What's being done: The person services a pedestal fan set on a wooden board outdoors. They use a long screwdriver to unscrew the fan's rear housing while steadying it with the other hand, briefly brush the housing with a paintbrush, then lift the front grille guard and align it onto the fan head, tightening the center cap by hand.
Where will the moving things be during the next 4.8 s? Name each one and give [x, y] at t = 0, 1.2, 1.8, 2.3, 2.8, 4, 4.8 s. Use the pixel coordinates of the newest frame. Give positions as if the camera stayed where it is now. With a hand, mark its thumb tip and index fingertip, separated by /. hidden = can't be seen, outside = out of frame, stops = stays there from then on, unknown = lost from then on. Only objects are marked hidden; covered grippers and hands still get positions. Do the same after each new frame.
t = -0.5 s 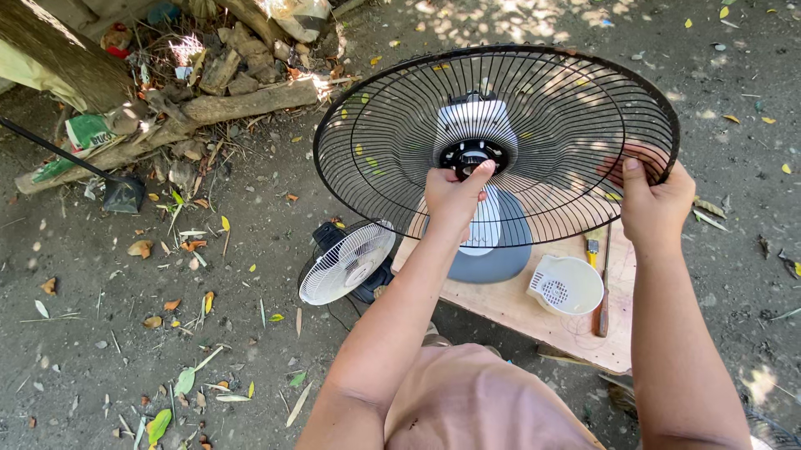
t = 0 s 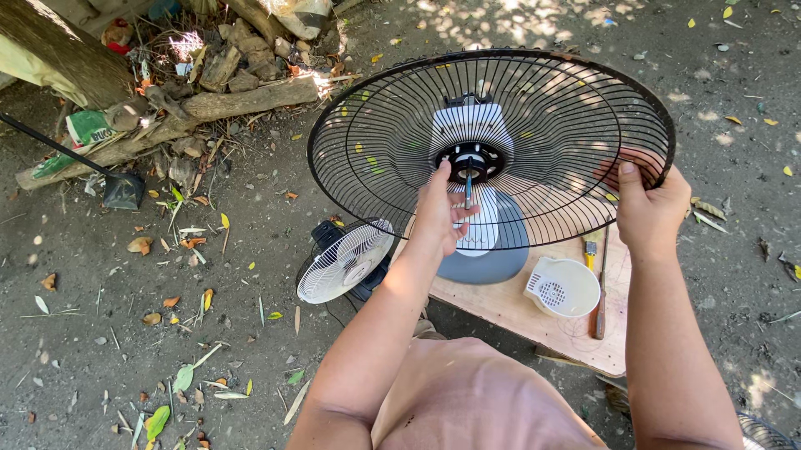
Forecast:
black wire fan grille: [482, 150] [472, 150] [466, 152] [467, 153] [464, 156] [461, 153] [488, 157]
black center lock nut: [469, 166] [459, 163] [454, 165] stops
left hand: [448, 165]/[459, 181] [449, 160]/[470, 172] [430, 165]/[450, 179] [461, 166]/[444, 176] [463, 169]/[431, 175] [386, 207]/[369, 212] [347, 173]/[360, 169]
right hand: [625, 162]/[622, 153] [610, 162]/[608, 154] [606, 163]/[603, 154] [606, 163]/[603, 156] [602, 166]/[600, 159] [598, 163]/[595, 154] [629, 183]/[660, 161]

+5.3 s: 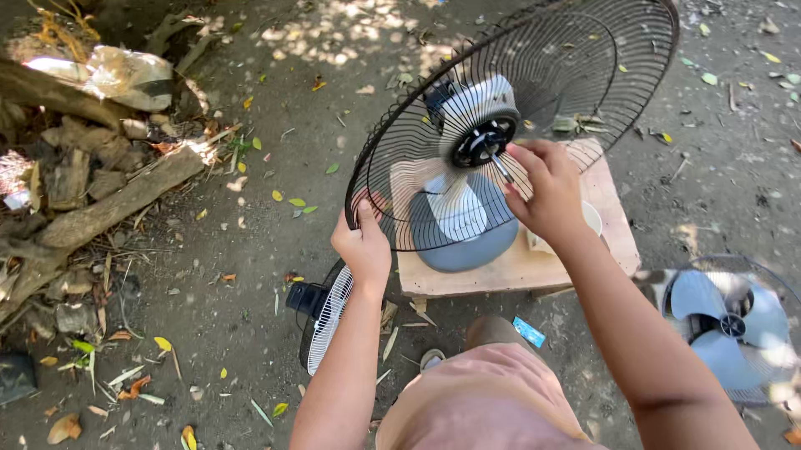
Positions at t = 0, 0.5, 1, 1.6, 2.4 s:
right hand: [511, 185]/[513, 149] [495, 163]/[488, 129] [467, 159]/[506, 134] [504, 155]/[494, 134] [514, 156]/[490, 131]

